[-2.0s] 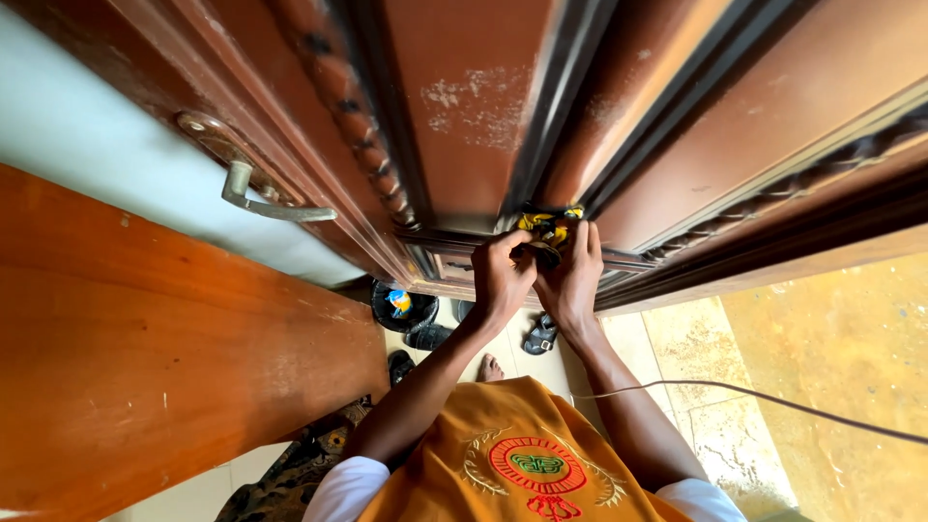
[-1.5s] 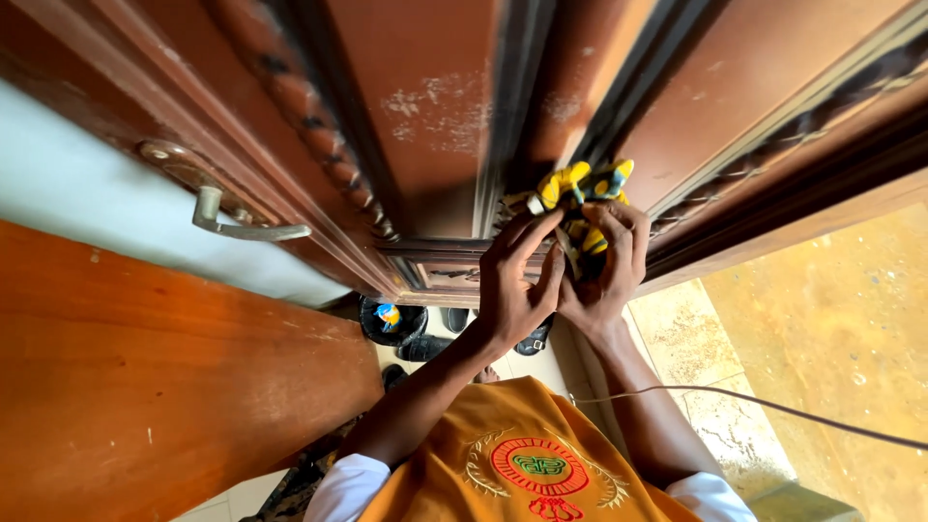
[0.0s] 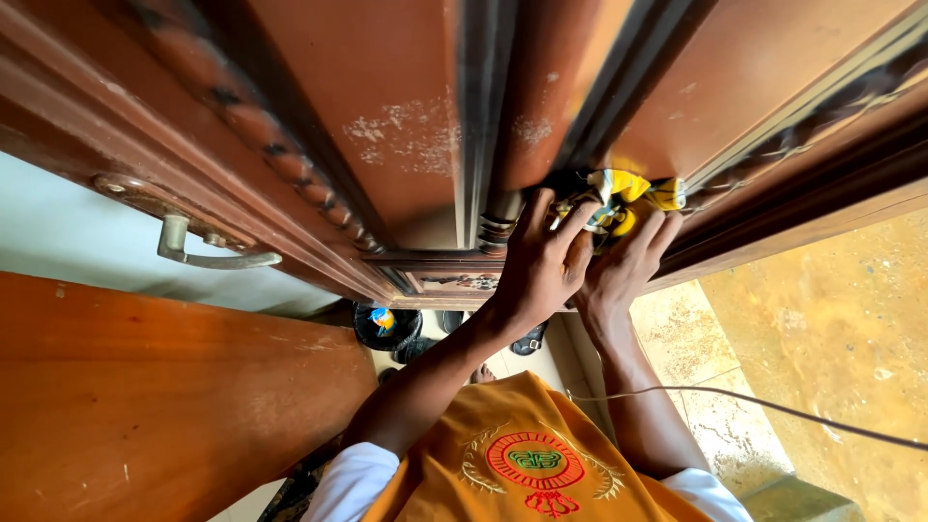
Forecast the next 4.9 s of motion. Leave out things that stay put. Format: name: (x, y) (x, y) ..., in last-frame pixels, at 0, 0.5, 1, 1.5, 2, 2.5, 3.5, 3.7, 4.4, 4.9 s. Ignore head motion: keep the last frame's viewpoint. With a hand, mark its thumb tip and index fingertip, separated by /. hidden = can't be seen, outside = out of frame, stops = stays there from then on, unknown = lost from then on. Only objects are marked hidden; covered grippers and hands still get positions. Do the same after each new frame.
yellow, blue and white patterned cloth: (616, 202) (599, 216) (585, 225) (554, 238) (519, 246) (510, 258) (529, 270) (543, 266) (535, 267) (527, 265)
left hand: (584, 233)/(597, 198) (571, 245)/(580, 212) (558, 251)/(567, 224) (545, 261)/(545, 233) (513, 276)/(517, 241) (519, 263)/(504, 218) (546, 264)/(520, 236) (562, 271)/(533, 233) (527, 256)/(525, 262) (551, 282)/(543, 251)
right hand: (588, 222)/(639, 196) (575, 236)/(620, 213) (565, 245)/(603, 227) (539, 260)/(553, 234) (507, 287)/(522, 257) (487, 321)/(506, 266) (528, 306)/(537, 242) (539, 294)/(558, 242) (526, 283)/(551, 241) (555, 283)/(550, 222)

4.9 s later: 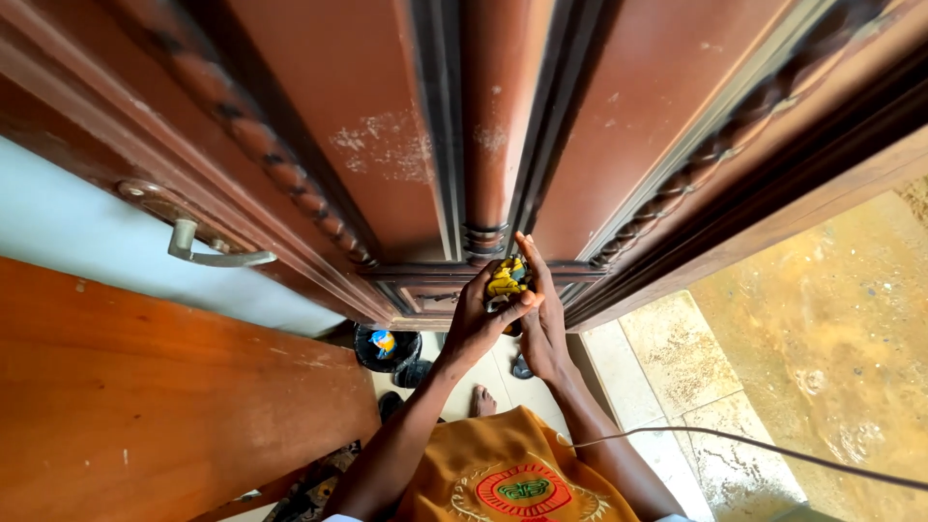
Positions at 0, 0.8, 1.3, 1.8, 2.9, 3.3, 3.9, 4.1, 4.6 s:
yellow, blue and white patterned cloth: (506, 281) (436, 353) (441, 400) (456, 421) (571, 512) (622, 514) outside outside (632, 519)
left hand: (529, 295)/(523, 267) (468, 355)/(450, 351) (446, 394)/(446, 384) (469, 433)/(465, 404) (567, 499)/(567, 461) outside/(618, 477) outside/(661, 521) outside/(665, 517) outside/(621, 500)
right hand: (529, 295)/(525, 239) (461, 379)/(475, 308) (446, 427)/(460, 371) (459, 446)/(477, 396) outside/(592, 485) outside/(640, 482) outside/(699, 498) outside/(692, 498) (663, 499)/(655, 477)

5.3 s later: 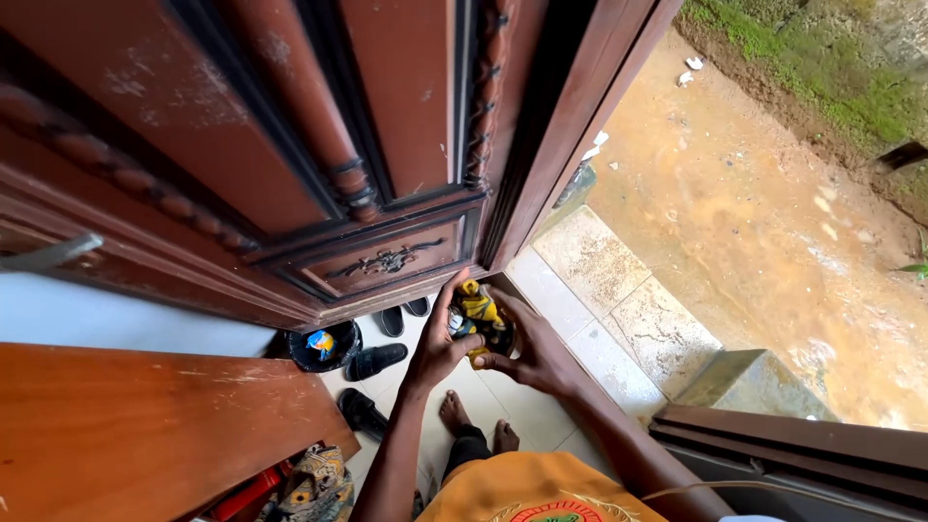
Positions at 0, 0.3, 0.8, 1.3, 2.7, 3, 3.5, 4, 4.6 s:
yellow, blue and white patterned cloth: (480, 318) (463, 299) (462, 268) (492, 91) (486, 34) (477, 75) (490, 85) (488, 58) (488, 86)
left hand: (478, 338)/(463, 268) (473, 323)/(463, 266) (474, 286)/(456, 241) (464, 154)/(444, 98) (432, 161)/(434, 88) (432, 147)/(429, 81) (441, 145)/(436, 78) (465, 128)/(449, 76) (473, 142)/(466, 95)
right hand: (475, 361)/(489, 287) (472, 338)/(470, 270) (482, 297)/(470, 245) (496, 129)/(511, 73) (486, 68)/(510, 22) (489, 104)/(499, 58) (499, 121)/(512, 69) (459, 76)/(488, 46) (483, 137)/(490, 80)

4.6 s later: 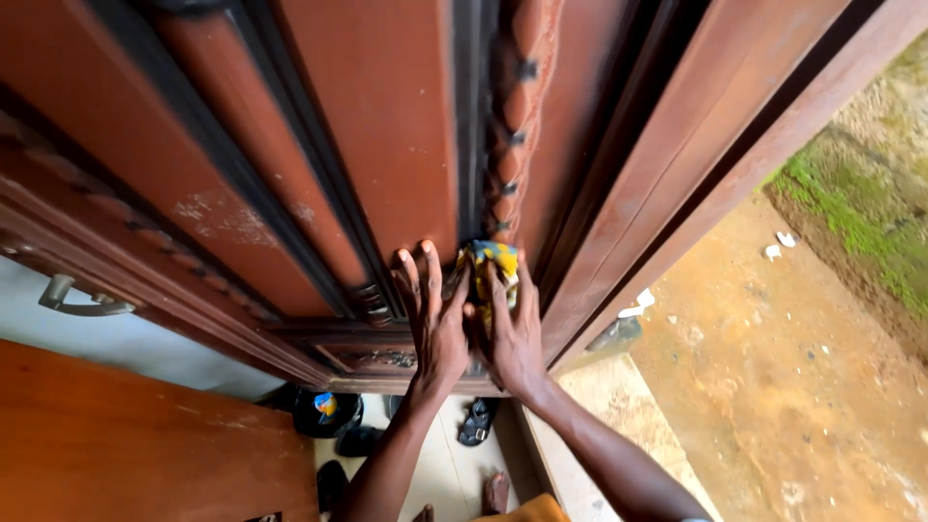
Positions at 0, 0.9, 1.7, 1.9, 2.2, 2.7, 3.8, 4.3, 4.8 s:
yellow, blue and white patterned cloth: (492, 267) (517, 261) (527, 212) (528, 199) (527, 214) (507, 256) (500, 315) (535, 296) (610, 251)
left hand: (466, 309)/(470, 265) (475, 319)/(485, 282) (468, 290)/(479, 230) (491, 283)/(480, 210) (510, 298)/(489, 236) (490, 308)/(481, 270) (493, 383)/(484, 330) (518, 361)/(490, 295) (570, 322)/(575, 253)
right hand: (473, 314)/(494, 264) (487, 288)/(528, 248) (496, 218)/(559, 193) (494, 215)/(554, 177) (497, 238)/(546, 200) (491, 282)/(527, 248) (483, 334)/(515, 318) (511, 327)/(557, 293) (586, 269)/(646, 242)

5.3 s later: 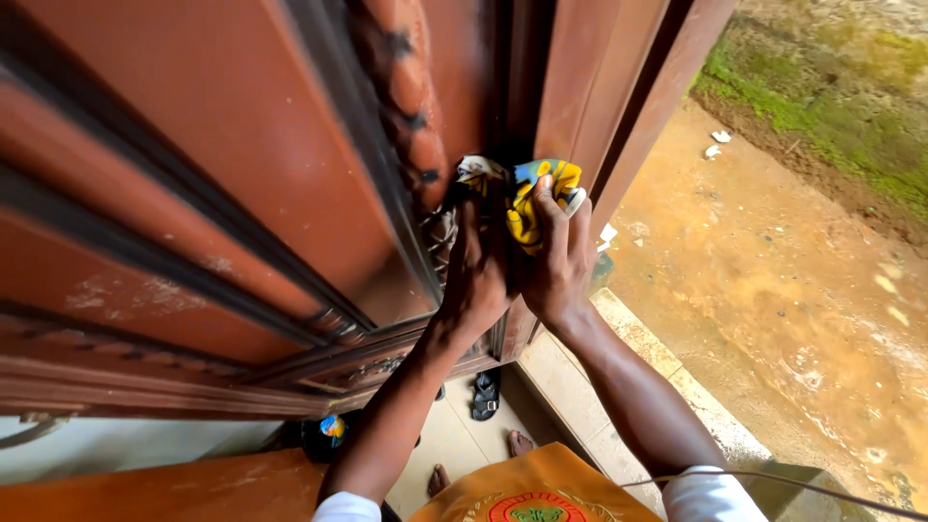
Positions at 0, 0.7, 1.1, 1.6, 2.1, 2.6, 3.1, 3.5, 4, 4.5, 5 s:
yellow, blue and white patterned cloth: (522, 196) (513, 146) (519, 176) (509, 200) (511, 225) (506, 249) (517, 259) (521, 274) (544, 215) (548, 209) (545, 228)
left hand: (530, 259)/(489, 191) (520, 218)/(475, 145) (483, 219)/(480, 163) (474, 243)/(473, 196) (479, 268)/(475, 229) (484, 291)/(485, 251) (487, 304)/(495, 269) (510, 314)/(504, 270) (544, 262)/(520, 203) (545, 255)/(513, 222) (535, 252)/(514, 234)
right hand: (505, 219)/(545, 180) (501, 167)/(537, 128) (504, 190)/(544, 165) (517, 207)/(536, 199) (522, 234)/(537, 233) (506, 259)/(532, 257) (511, 273)/(543, 269) (519, 299)/(549, 283) (541, 228)/(588, 207) (558, 227)/(578, 206) (552, 241)/(574, 224)

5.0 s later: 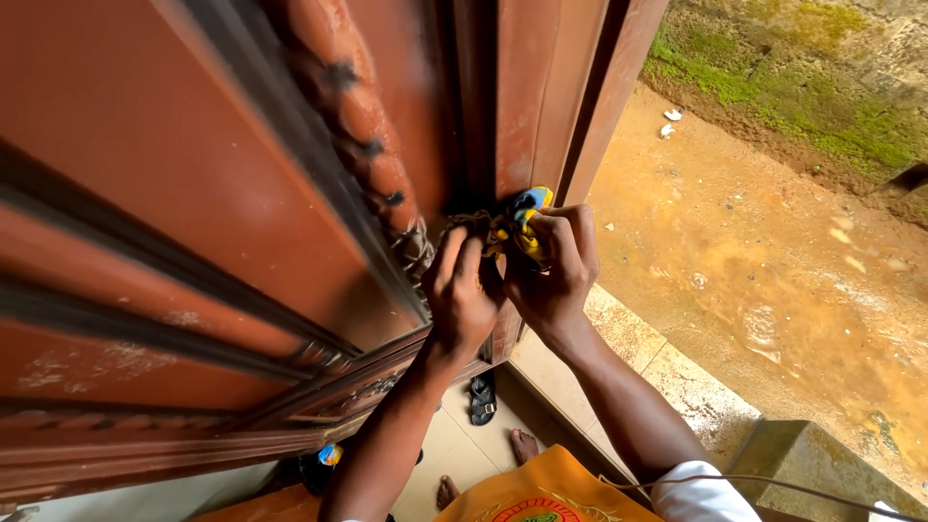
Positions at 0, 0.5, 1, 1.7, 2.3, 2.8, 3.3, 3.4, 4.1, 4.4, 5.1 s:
yellow, blue and white patterned cloth: (509, 226) (513, 255) (528, 264) (505, 185) (495, 217) (471, 209) (475, 219) (476, 223) (470, 254) (440, 212) (435, 203)
left hand: (503, 251)/(481, 237) (509, 280)/(489, 263) (494, 291)/(493, 254) (495, 218)/(469, 180) (488, 241)/(460, 218) (466, 239)/(446, 215) (476, 247)/(451, 225) (473, 248)/(452, 227) (457, 280)/(450, 254) (434, 259)/(415, 208) (459, 253)/(430, 200)
right hand: (517, 238)/(534, 219) (523, 265)/(540, 250) (538, 276)/(570, 248) (529, 176)/(576, 122) (510, 213)/(549, 157) (481, 207)/(515, 156) (484, 219)/(515, 174) (484, 223)/(517, 181) (471, 280)/(503, 253) (477, 248)/(484, 173) (457, 256)/(457, 176)

